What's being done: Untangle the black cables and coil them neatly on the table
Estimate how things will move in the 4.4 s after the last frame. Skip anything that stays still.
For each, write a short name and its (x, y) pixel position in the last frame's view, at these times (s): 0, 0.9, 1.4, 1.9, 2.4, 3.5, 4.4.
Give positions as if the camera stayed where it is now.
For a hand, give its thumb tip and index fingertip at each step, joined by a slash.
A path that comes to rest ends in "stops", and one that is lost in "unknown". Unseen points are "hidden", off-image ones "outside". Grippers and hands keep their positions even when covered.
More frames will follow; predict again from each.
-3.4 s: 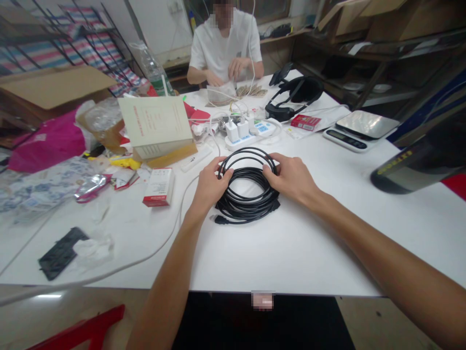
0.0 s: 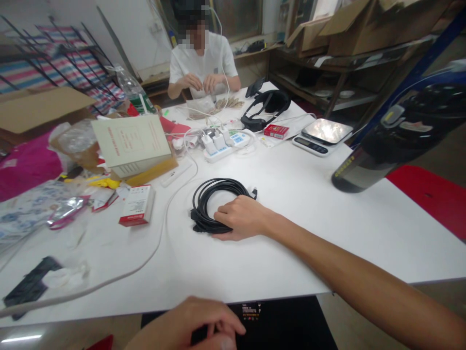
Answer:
black cable: (222, 206) (236, 185) (263, 162) stops
left hand: (229, 313)/(238, 316) (203, 178)/(205, 178) (203, 180)/(205, 180) (201, 181)/(200, 183) (201, 184)/(202, 182) stops
right hand: (214, 237)/(224, 222) (227, 209)/(236, 199) (247, 178)/(259, 174) (246, 168)/(243, 169) (250, 177)/(239, 182) (249, 179)/(242, 183) (245, 169)/(247, 161)

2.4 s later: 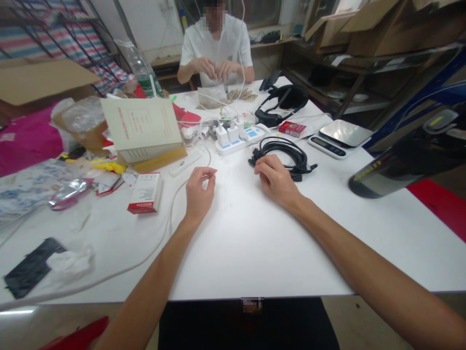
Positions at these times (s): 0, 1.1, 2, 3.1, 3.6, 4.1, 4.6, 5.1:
right hand: (266, 173)/(255, 177) (264, 175)/(257, 179) (261, 165)/(263, 157) (259, 165)/(269, 162) (259, 165)/(270, 164) (264, 164)/(269, 165) (268, 161)/(271, 163) (310, 123)/(304, 131)

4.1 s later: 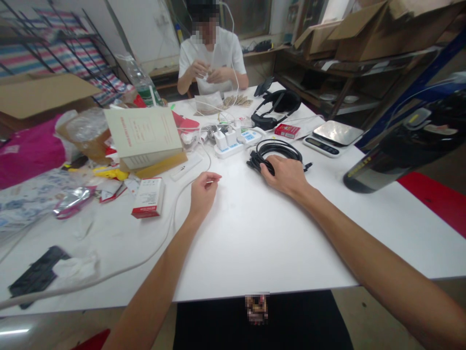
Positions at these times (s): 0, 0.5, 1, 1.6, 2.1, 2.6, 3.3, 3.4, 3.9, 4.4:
black cable: hidden hidden (294, 134) (235, 195) (229, 220) (242, 216) (237, 208) (236, 208) (237, 215) (237, 215)
left hand: (217, 182)/(220, 178) (217, 182)/(220, 178) (215, 182)/(218, 178) (209, 169)/(237, 186) (223, 182)/(228, 182) (222, 177)/(229, 183) (218, 171)/(229, 181) (221, 174)/(230, 180) (206, 168)/(217, 172) (205, 166)/(215, 172)
right hand: (262, 165)/(267, 166) (266, 161)/(269, 164) (303, 124)/(298, 132) (242, 210)/(245, 205) (314, 139)/(299, 155) unknown

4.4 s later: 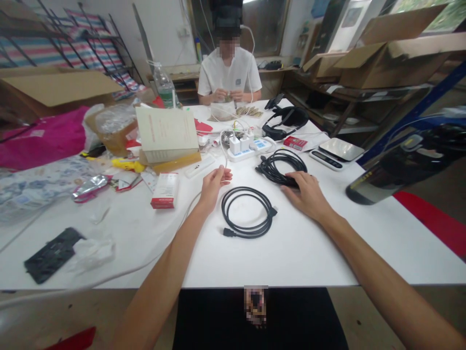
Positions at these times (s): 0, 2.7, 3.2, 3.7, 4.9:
black cable: hidden hidden (277, 120) (267, 145) (244, 179)
left hand: (223, 165)/(230, 172) (245, 182)/(247, 183) (232, 174)/(226, 168) (227, 173)/(227, 169) (230, 170)/(234, 174)

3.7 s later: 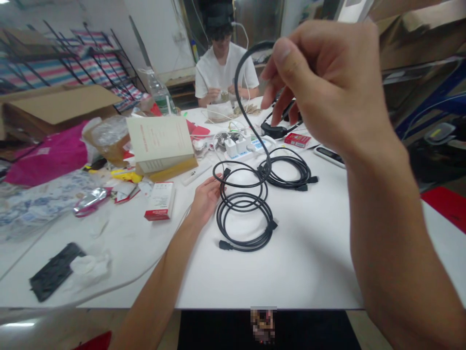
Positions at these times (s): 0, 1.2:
black cable: (249, 156) (240, 186)
right hand: (269, 45)/(266, 89) (219, 201)/(221, 193)

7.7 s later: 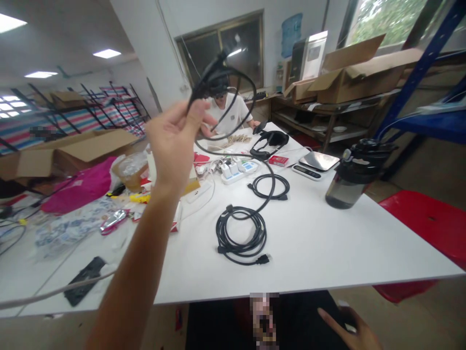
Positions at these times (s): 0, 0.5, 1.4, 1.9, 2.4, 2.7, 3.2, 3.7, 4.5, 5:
black cable: (242, 237) (242, 237) (242, 237) (242, 237) (236, 250) (236, 251) (237, 248) (238, 235) (245, 231) (253, 221)
black cable: (232, 122) (244, 228) (234, 231) (239, 231) (225, 225) (214, 228) (233, 231) (236, 219) (244, 223) (252, 212)
left hand: (207, 101)/(212, 107) (252, 236)/(251, 237) (250, 249)/(251, 252) (215, 246)/(229, 232) (204, 250)/(199, 249) (167, 241)/(168, 245) (217, 243)/(217, 246) (229, 254)/(241, 251) (258, 265)/(245, 244) (245, 195)/(243, 189)

